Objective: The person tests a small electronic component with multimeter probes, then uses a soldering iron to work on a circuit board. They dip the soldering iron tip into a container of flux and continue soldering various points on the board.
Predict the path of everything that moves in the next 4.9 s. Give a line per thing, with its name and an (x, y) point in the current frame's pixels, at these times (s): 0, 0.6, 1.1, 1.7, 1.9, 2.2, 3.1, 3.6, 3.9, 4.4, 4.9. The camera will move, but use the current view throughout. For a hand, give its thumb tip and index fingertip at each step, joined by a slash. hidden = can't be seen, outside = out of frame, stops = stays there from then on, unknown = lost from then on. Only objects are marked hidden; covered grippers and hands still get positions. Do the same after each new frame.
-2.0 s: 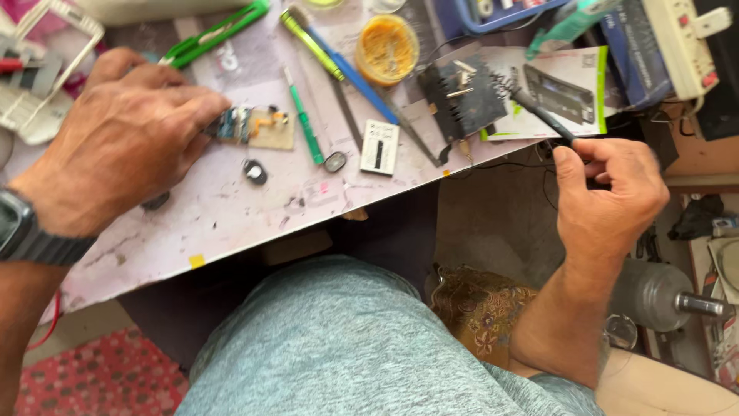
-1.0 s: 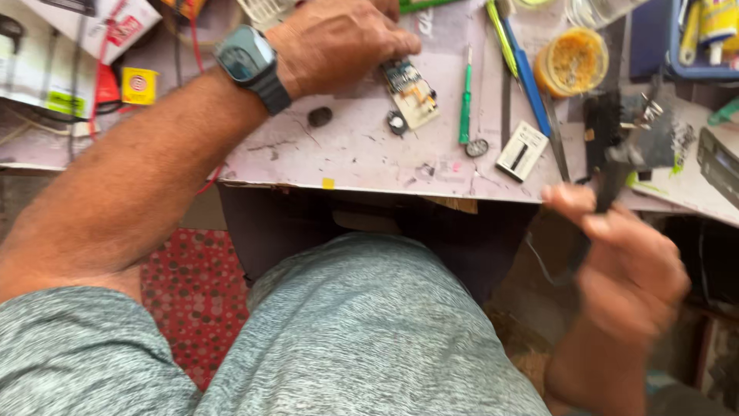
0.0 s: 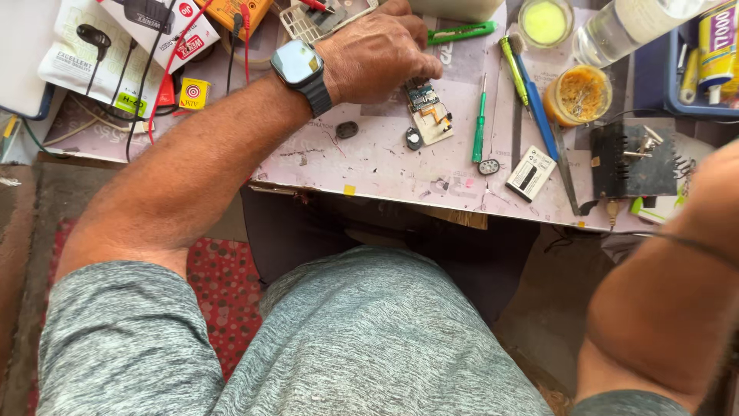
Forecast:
black soldering iron: (567, 127) (474, 116) (441, 138) (514, 145) (531, 128) (501, 132) (472, 149) (477, 130) (483, 132) (505, 116) (478, 102)
phone circuit board: (428, 111) (428, 111) (420, 110) (431, 122) (432, 124) (436, 125) (432, 147) (434, 144) (434, 145) (422, 144) (426, 139)
left hand: (412, 70)/(437, 71) (394, 131)/(392, 98) (383, 129)/(399, 95) (401, 134)/(396, 108) (408, 136)/(396, 121) (404, 128)/(399, 120) (393, 130)/(394, 125) (391, 134)/(390, 132) (390, 134)/(388, 129) (385, 134)/(387, 125) (390, 133)/(388, 136)
right hand: (617, 82)/(701, 62) (452, 129)/(460, 116) (426, 158)/(431, 144) (471, 182)/(492, 147) (506, 187)/(523, 129) (499, 159)/(513, 117) (448, 142)/(456, 122) (441, 128)/(444, 117) (449, 127)/(458, 120) (525, 113)/(493, 112) (493, 109)/(486, 97)

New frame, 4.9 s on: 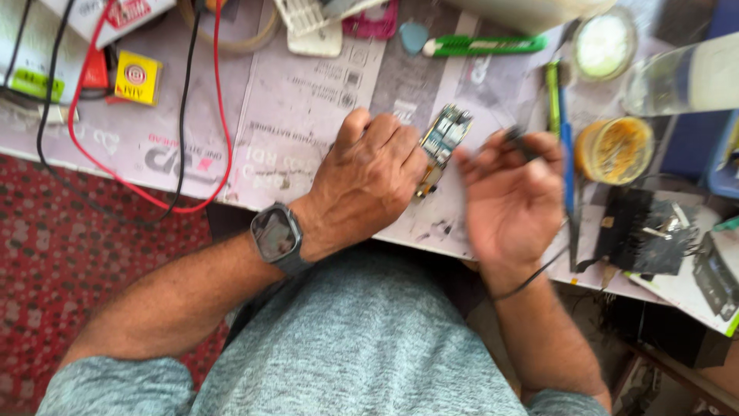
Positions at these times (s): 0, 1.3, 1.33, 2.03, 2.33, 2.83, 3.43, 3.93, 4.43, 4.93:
black soldering iron: (525, 150) (523, 174) (523, 174) (524, 176) (523, 177) (526, 175) (525, 177) (523, 176) (521, 180) (526, 170)
left hand: (410, 166)/(405, 168) (412, 163)/(400, 162) (413, 164)/(400, 162) (411, 165)/(401, 163) (408, 166)/(404, 157) (406, 167)/(406, 152) (408, 167)/(403, 160) stops
right hand: (543, 167)/(537, 145) (477, 168)/(478, 156) (477, 168)/(477, 156) (472, 167)/(475, 157) (473, 169)/(474, 158) (476, 169)/(479, 156) (471, 171)/(475, 159) (470, 172)/(475, 157) (471, 170)/(470, 161) (478, 165)/(481, 154)

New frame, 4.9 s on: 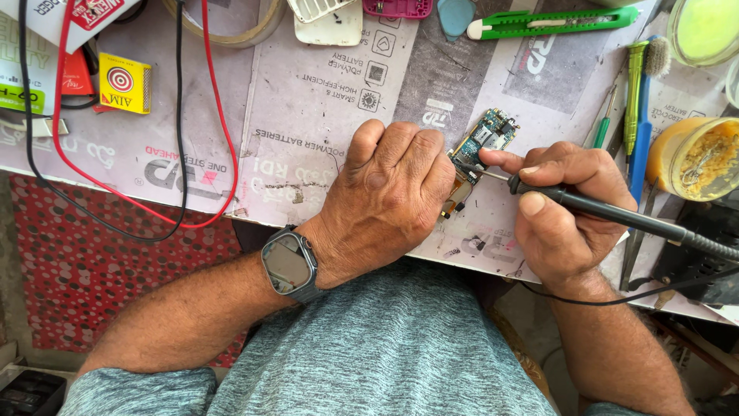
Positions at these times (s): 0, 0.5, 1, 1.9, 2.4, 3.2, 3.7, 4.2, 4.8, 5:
black soldering iron: (595, 208) (595, 213) (592, 214) (597, 206) (615, 220) (611, 226) (606, 224) (603, 239) (570, 246) (579, 233)
phone circuit board: (473, 156) (475, 157) (474, 157) (474, 156) (474, 176) stops
small dark gray oval speaker: hidden hidden hidden hidden hidden (361, 159) (361, 159) (361, 159) (374, 166) (380, 147)
left hand: (439, 178)/(433, 167) (441, 179)/(434, 177) (442, 177)/(432, 178) (440, 177)/(430, 179) (431, 178)/(431, 169) (314, 58)/(306, 59) (348, 175)/(313, 180) (341, 157)/(329, 165) (378, 163)/(375, 155) (381, 130)/(380, 122)
right hand: (530, 193)/(535, 178) (528, 197)/(534, 182) (524, 196)/(531, 184) (534, 192)/(539, 178) (555, 204)/(563, 180) (565, 193)/(582, 181) (565, 189)/(580, 177) (562, 200)/(583, 183) (511, 216)/(554, 178) (519, 210)/(565, 169)

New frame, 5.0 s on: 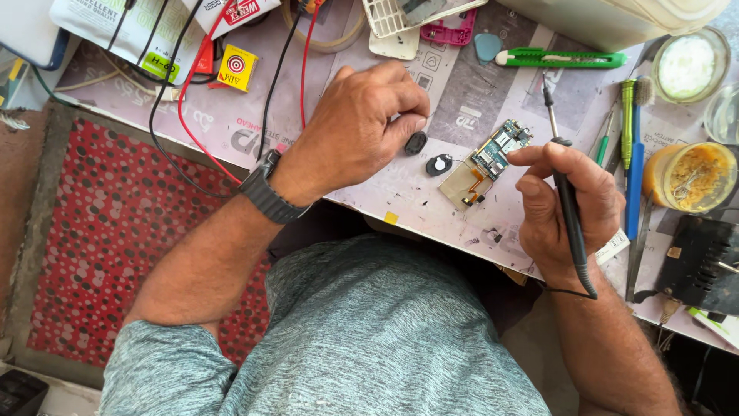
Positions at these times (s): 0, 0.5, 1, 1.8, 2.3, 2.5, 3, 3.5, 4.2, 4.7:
black soldering iron: (567, 199) (562, 201) (566, 211) (563, 206) (565, 201) (570, 200) (576, 187) (579, 189) (642, 349) (624, 357)
small dark gray oval speaker: (416, 143) (415, 140) (443, 175) (455, 209) (451, 206) (450, 204) (446, 201) (448, 194) hidden hidden
left hand: (420, 124)/(420, 119) (429, 157)/(400, 136) (441, 185)/(440, 160) (455, 224)/(463, 201) (479, 222)/(477, 186) (484, 198)/(484, 177) (488, 184)/(496, 179) (493, 174)/(499, 177) (663, 202)/(658, 194) (678, 191)/(668, 185)
right hand: (522, 184)/(553, 150) (519, 186)/(553, 152) (524, 184)/(544, 162) (492, 201)/(525, 168) (491, 190)/(535, 158) (492, 185)/(544, 154) (496, 176)/(552, 147) (510, 176)/(563, 146) (607, 307)/(658, 314) (587, 321)/(643, 336)

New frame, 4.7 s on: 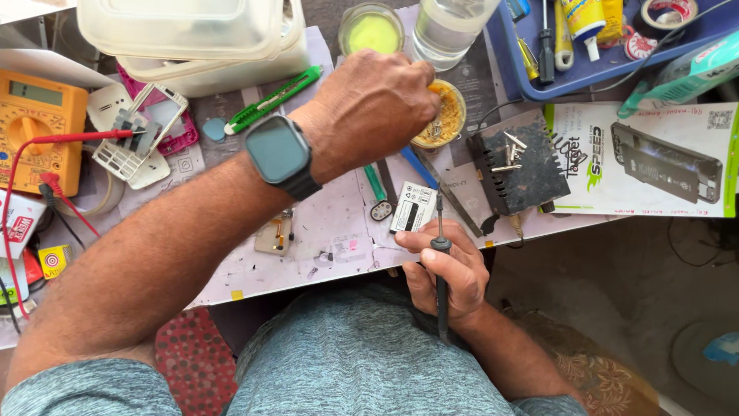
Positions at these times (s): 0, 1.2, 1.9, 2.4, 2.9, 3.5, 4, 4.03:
black soldering iron: (442, 277) (460, 279) (429, 279) (292, 207) (290, 202) (287, 216) (328, 185) (328, 193)
phone circuit board: (276, 226) (276, 226) (267, 216) (262, 210) (259, 214) (245, 225) (258, 218) (258, 218)
black oval speaker with white dot: hidden (241, 229) (241, 229) (241, 229) (232, 228) (191, 221) stops
left hand: (418, 105)/(414, 104) (415, 106)/(414, 112) (268, 181)/(262, 177) (233, 251)/(225, 248) (237, 262)/(237, 252) (234, 233)/(225, 228) (261, 226)/(248, 220) (261, 226)/(248, 220)
right hand: (404, 266)/(432, 252) (425, 271)/(450, 251) (406, 270)/(411, 241) (301, 208)/(270, 199) (300, 196)/(267, 196) (279, 231)/(267, 206) (329, 205)/(324, 171) (325, 208)/(322, 173)

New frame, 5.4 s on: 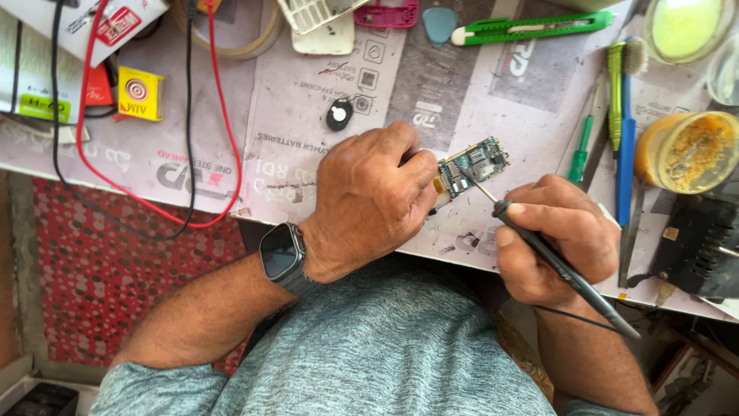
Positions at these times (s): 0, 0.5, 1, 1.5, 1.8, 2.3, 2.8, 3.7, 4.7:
black soldering iron: (548, 255) (540, 260) (535, 255) (526, 250) (526, 253) (521, 253) (522, 254) (531, 257) (524, 252)
right hand: (505, 217)/(523, 204) (494, 220)/(506, 208) (493, 221)/(509, 207) (483, 213)/(497, 202) (488, 218)/(503, 206) (483, 217)/(498, 206) (483, 218)/(498, 206) (493, 223)/(507, 211) (483, 223)/(495, 208)

